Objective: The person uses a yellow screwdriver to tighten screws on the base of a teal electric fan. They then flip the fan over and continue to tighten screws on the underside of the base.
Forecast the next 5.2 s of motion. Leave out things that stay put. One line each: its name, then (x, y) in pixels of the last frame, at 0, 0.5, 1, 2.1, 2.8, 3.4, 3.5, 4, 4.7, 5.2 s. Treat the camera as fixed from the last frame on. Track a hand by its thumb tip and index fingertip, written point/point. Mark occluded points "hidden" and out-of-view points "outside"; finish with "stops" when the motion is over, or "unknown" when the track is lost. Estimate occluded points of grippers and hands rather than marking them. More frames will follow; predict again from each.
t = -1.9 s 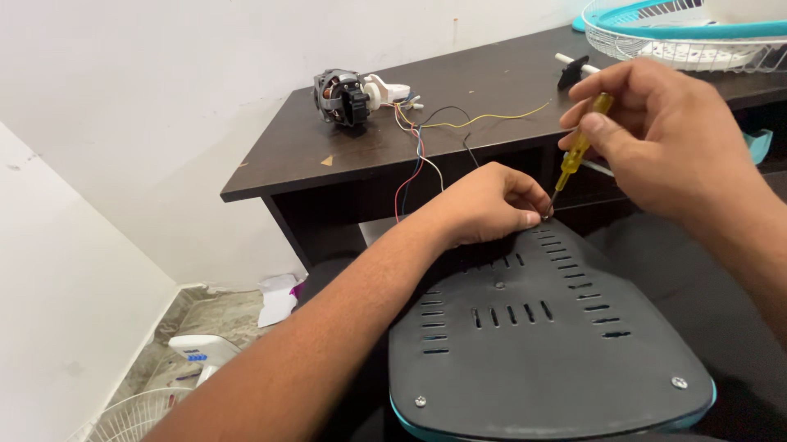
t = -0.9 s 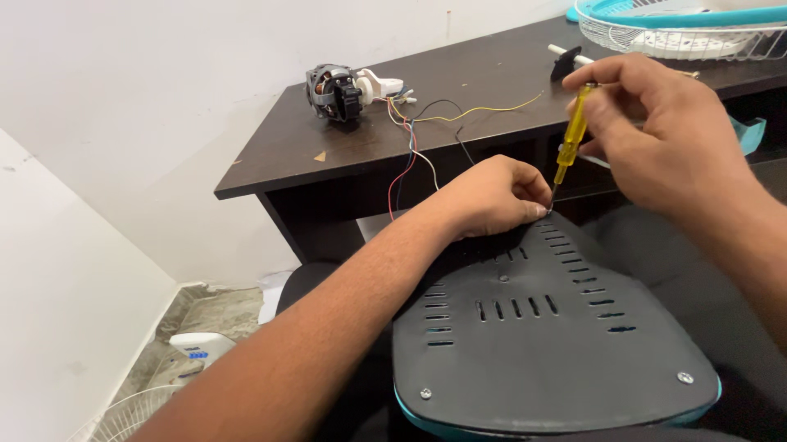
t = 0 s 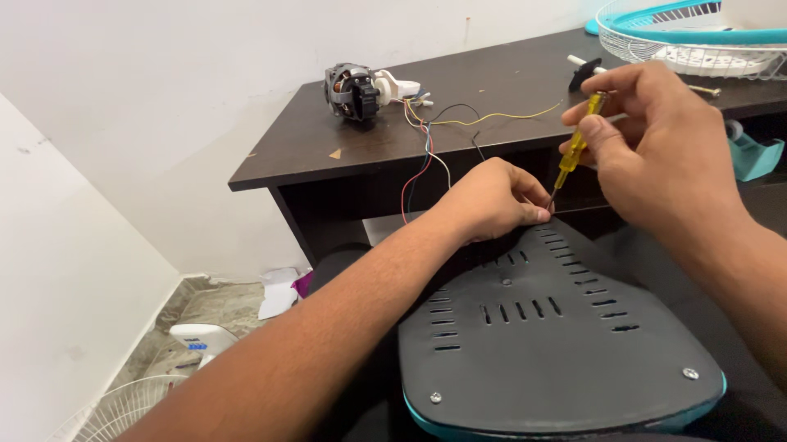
yellow screwdriver: (577, 146) (576, 144) (575, 139) (581, 145) (604, 89) (519, 114) (521, 115) stops
small silver screw: (548, 215) (549, 216) (556, 215) (554, 219) hidden hidden hidden (555, 161) (574, 164) hidden
left hand: (547, 221)/(549, 211) (544, 219)/(553, 213) (548, 218)/(559, 212) (549, 221)/(557, 216) (556, 218)/(554, 214) (550, 213)/(541, 212) (553, 206)/(542, 207) (558, 151)/(561, 182) (575, 158)/(572, 193) (589, 216)/(573, 220)
right hand: (584, 115)/(596, 82) (577, 130)/(580, 91) (574, 131)/(585, 90) (586, 124)/(577, 86) (614, 63)/(643, 51) (528, 114)/(539, 96) (529, 109)/(539, 88) (562, 161)/(564, 149) (593, 161)/(595, 164) (661, 100)/(668, 103)

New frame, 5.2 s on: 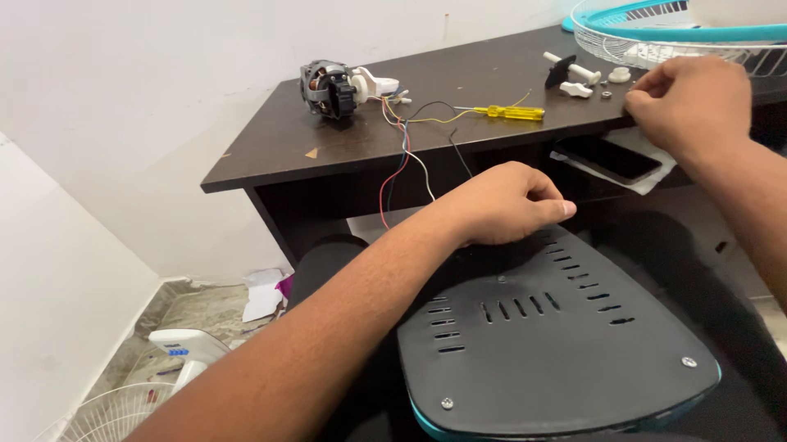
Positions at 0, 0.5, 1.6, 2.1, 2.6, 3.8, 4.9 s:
yellow screwdriver: (505, 112) (505, 112) (505, 112) (506, 114) (632, 133) (649, 106) (617, 127)
teal and black fan base: (546, 325) (547, 324) (468, 315) (565, 284) (550, 306) (548, 328) (555, 328)
small silver screw: (689, 362) (689, 362) (689, 362) (689, 362) (689, 362) (689, 362) (596, 216)
left hand: (571, 212)/(555, 216) (571, 227)/(556, 222) (457, 234)/(489, 217) (498, 229)/(477, 206) (486, 247)/(482, 205) (630, 272)/(582, 235) (640, 278)/(584, 235)
right hand: (638, 96)/(645, 100) (638, 101)/(647, 102) (620, 108)/(622, 106) (529, 123)/(546, 112) (650, 93)/(669, 91) (646, 93)/(690, 72) (614, 113)/(651, 80)

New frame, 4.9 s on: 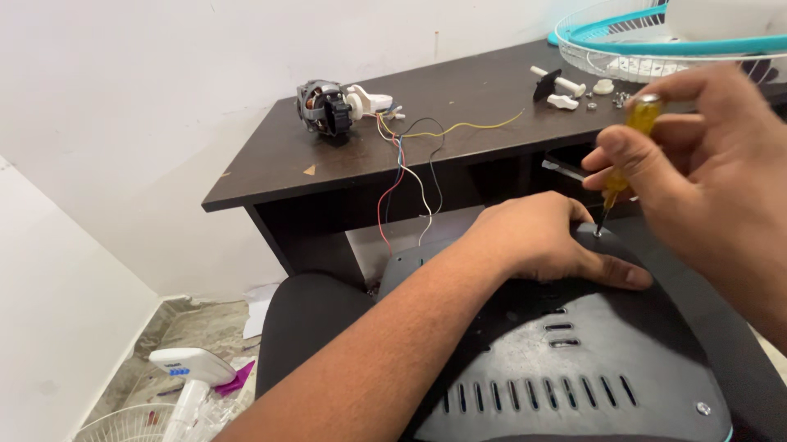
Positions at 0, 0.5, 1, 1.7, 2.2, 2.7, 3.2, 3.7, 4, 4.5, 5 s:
yellow screwdriver: (625, 162) (624, 153) (622, 158) (638, 159) (640, 160) (629, 160) (636, 155) (637, 155) (647, 155) (647, 146) (632, 150)
left hand: (640, 295)/(583, 250) (642, 293)/(583, 241) (640, 299)/(574, 263) (644, 301)/(580, 244) (642, 297)/(586, 251) (642, 299)/(588, 227) (597, 261)/(596, 226) (604, 252)/(594, 226) (598, 252)/(587, 227) (595, 252)/(584, 231) (589, 240)/(592, 226)
right hand: (611, 133)/(646, 102) (598, 154)/(617, 96) (600, 152)/(612, 116) (636, 139)/(634, 100) (652, 126)/(641, 99) (658, 126)/(659, 92) (656, 129)/(640, 105) (654, 123)/(663, 91) (669, 110)/(668, 88) (650, 120)/(647, 85) (636, 131)/(639, 89)

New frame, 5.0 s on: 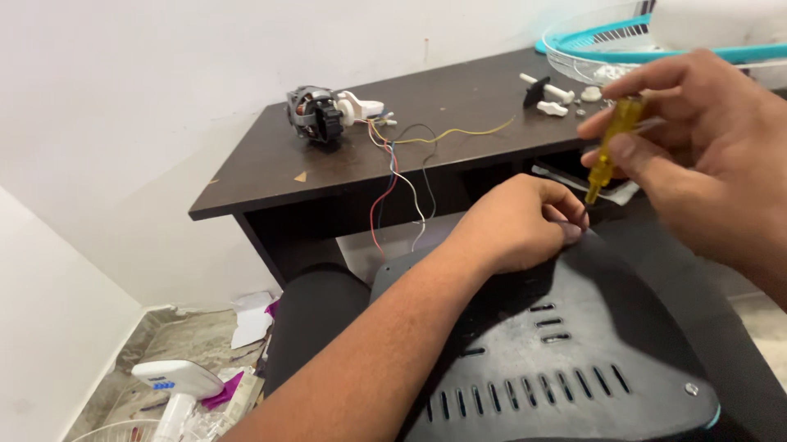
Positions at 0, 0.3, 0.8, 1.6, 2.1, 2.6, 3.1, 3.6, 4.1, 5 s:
yellow screwdriver: (607, 156) (608, 155) (601, 156) (600, 161) (593, 159) (587, 157) (596, 159) (585, 162) (607, 125) (505, 130)
teal and black fan base: (544, 335) (545, 332) (543, 332) (537, 328) (538, 328) (538, 329) (537, 332) (534, 332) (531, 327) (536, 317)
small silver screw: (579, 231) (578, 228) (577, 226) (573, 222) (564, 227) (562, 227) (567, 224) (561, 228) (549, 203) (528, 160)
left hand: (578, 241)/(581, 228) (576, 234)/(576, 229) (576, 236)/(570, 229) (575, 232)/(562, 226) (557, 228)/(573, 223) (559, 226)/(561, 224) (562, 232)/(561, 227) (553, 235)/(564, 229) (557, 222)/(551, 220) (518, 155)/(524, 181)
right hand: (617, 135)/(618, 95) (602, 134)/(608, 104) (608, 126)/(602, 94) (609, 126)/(605, 104) (600, 135)/(590, 98) (602, 135)/(589, 94) (605, 138)/(603, 102) (586, 146)/(589, 101) (642, 99)/(661, 60) (536, 114)/(541, 108)

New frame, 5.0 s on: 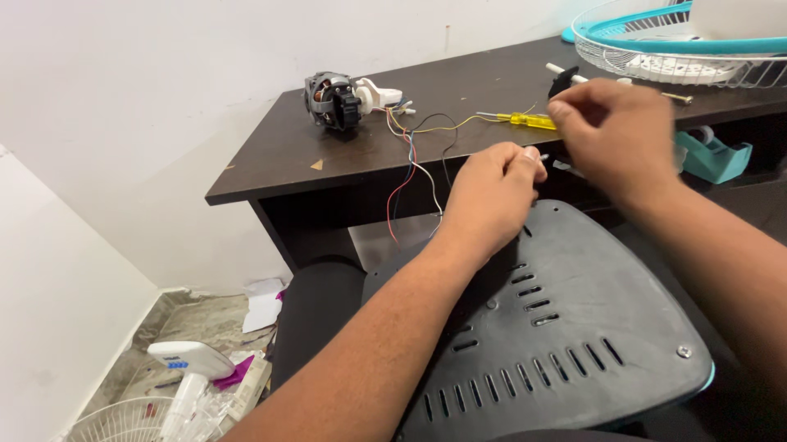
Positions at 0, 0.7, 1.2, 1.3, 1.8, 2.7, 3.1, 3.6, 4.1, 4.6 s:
yellow screwdriver: (521, 120) (521, 120) (521, 120) (521, 120) (521, 120) (528, 136) (682, 133) (685, 163) (698, 170) (653, 168)
teal and black fan base: (539, 319) (539, 319) (550, 329) (553, 328) (549, 331) (558, 337) (510, 307) (547, 314) (556, 317) (521, 318)
small silver screw: (544, 157) (602, 126) (634, 110) (639, 108) (634, 109) hidden hidden hidden hidden hidden
left hand: (534, 152)/(538, 179) (589, 170)/(578, 194) (614, 229)/(585, 228) (612, 226)/(584, 224) (611, 230)/(582, 224) (609, 271)/(622, 222) (553, 226)/(526, 195) (542, 230)/(507, 193) (601, 296)/(558, 213) (557, 211)/(526, 201)
right hand: (553, 110)/(559, 103) (629, 122)/(628, 124) (641, 111)/(652, 114) (646, 108)/(656, 112) (645, 110)/(649, 118) (541, 144)/(555, 138) (685, 103)/(694, 101) (670, 129)/(707, 110) (671, 137)/(719, 137) (646, 137)/(686, 139)

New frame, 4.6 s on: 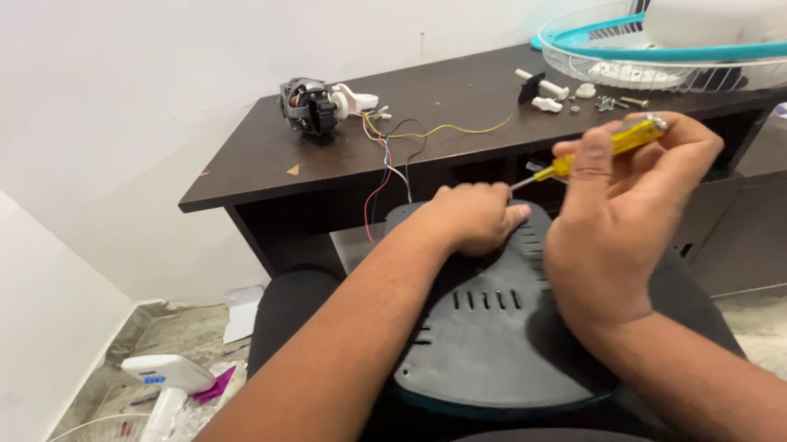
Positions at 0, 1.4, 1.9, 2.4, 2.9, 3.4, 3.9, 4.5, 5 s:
yellow screwdriver: (588, 153) (550, 131) (546, 132) (539, 135) (540, 135) (539, 135) (536, 137) (535, 142) (526, 148)
left hand: (528, 203)/(500, 194) (546, 226)/(502, 197) (547, 225)/(501, 195) (547, 226)/(504, 192) (546, 226)/(504, 192) (544, 226)/(503, 201) (545, 226)/(504, 199) (544, 229)/(503, 206) (541, 232)/(500, 215)
right hand: (597, 129)/(633, 130) (535, 119)/(585, 96) (528, 123)/(582, 92) (518, 129)/(550, 89) (519, 127)/(555, 85) (517, 131)/(553, 87) (516, 134)/(551, 92) (507, 133)/(544, 94) (522, 124)/(523, 98)

